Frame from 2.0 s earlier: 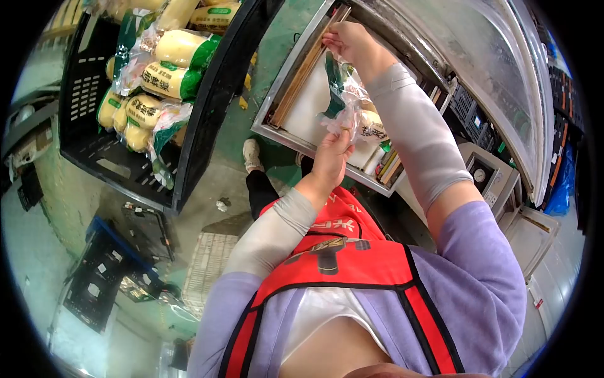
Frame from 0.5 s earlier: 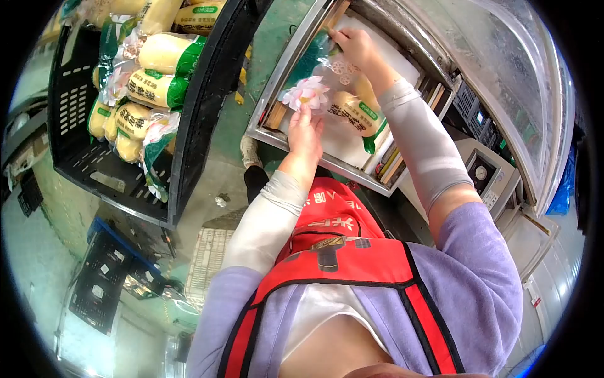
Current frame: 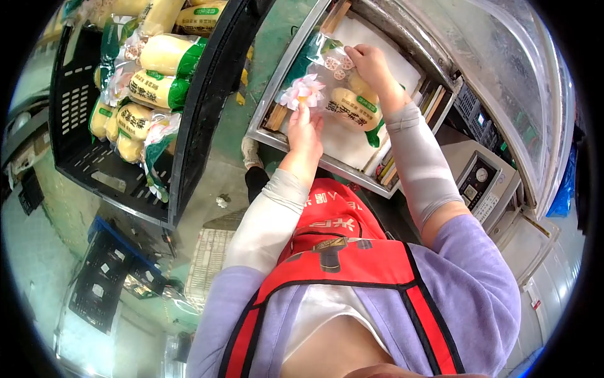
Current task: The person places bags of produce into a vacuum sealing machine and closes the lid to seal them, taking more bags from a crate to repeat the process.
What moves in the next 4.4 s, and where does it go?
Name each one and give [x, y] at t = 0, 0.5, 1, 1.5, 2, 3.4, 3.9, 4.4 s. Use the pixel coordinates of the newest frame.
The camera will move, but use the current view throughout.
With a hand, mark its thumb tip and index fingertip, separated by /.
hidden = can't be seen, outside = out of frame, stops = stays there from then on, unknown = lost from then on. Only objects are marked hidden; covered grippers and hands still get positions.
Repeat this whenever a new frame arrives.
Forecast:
left hand: [302, 103]/[308, 103] [305, 104]/[311, 103] [305, 103]/[310, 101] [304, 102]/[311, 101] [304, 101]/[310, 101] [296, 98]/[305, 97] [296, 109]/[306, 116] [269, 20]/[280, 14]
right hand: [349, 47]/[353, 53] [335, 38]/[341, 34] [326, 32]/[325, 15] [332, 43]/[318, 26] [338, 51]/[325, 34] [354, 54]/[356, 56] [400, 100]/[402, 86] [513, 211]/[515, 200]

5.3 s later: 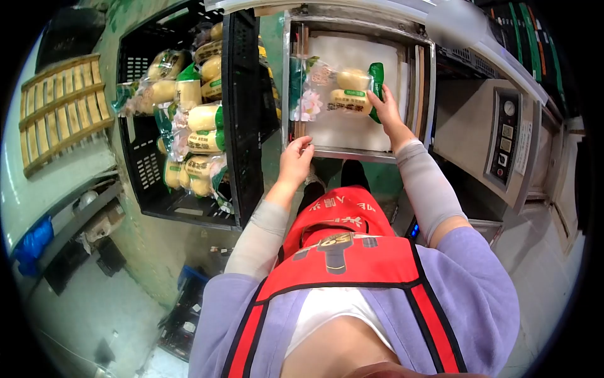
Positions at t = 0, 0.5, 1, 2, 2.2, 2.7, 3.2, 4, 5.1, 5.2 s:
green and clear bag of lotus root: [341, 90] [353, 88] stops
clear vacuum sealer lid: [401, 11] [401, 11] [387, 73] [357, 82] [357, 81] [357, 81] [358, 81] stops
left hand: [312, 145]/[310, 137] outside [315, 90]/[290, 77] [312, 129]/[303, 108] [311, 130]/[303, 109] [312, 130]/[304, 109] [311, 128]/[306, 106] [311, 162]/[309, 140] [308, 180]/[306, 141] [307, 178]/[305, 140]

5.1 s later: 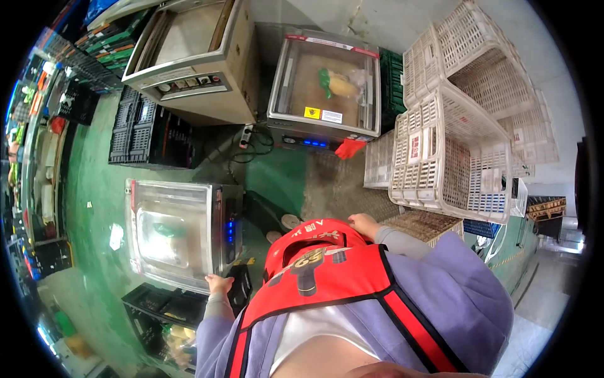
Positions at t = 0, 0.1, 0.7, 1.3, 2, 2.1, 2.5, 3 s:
green and clear bag of lotus root: [183, 350] [183, 350] [183, 350] [183, 350] [183, 350] [183, 350] [183, 348] [177, 370]
left hand: [233, 278]/[208, 276] [233, 279]/[208, 276] [231, 276]/[209, 275] [202, 329]/[193, 323] [198, 345]/[199, 344] [204, 345]/[206, 346] [175, 361]/[172, 365] outside
right hand: [349, 226]/[349, 220] [351, 226]/[351, 220] [341, 223]/[340, 218] [280, 226]/[277, 220] [270, 255]/[268, 248] [271, 257]/[269, 250] [273, 258]/[271, 250] [239, 283]/[234, 276]

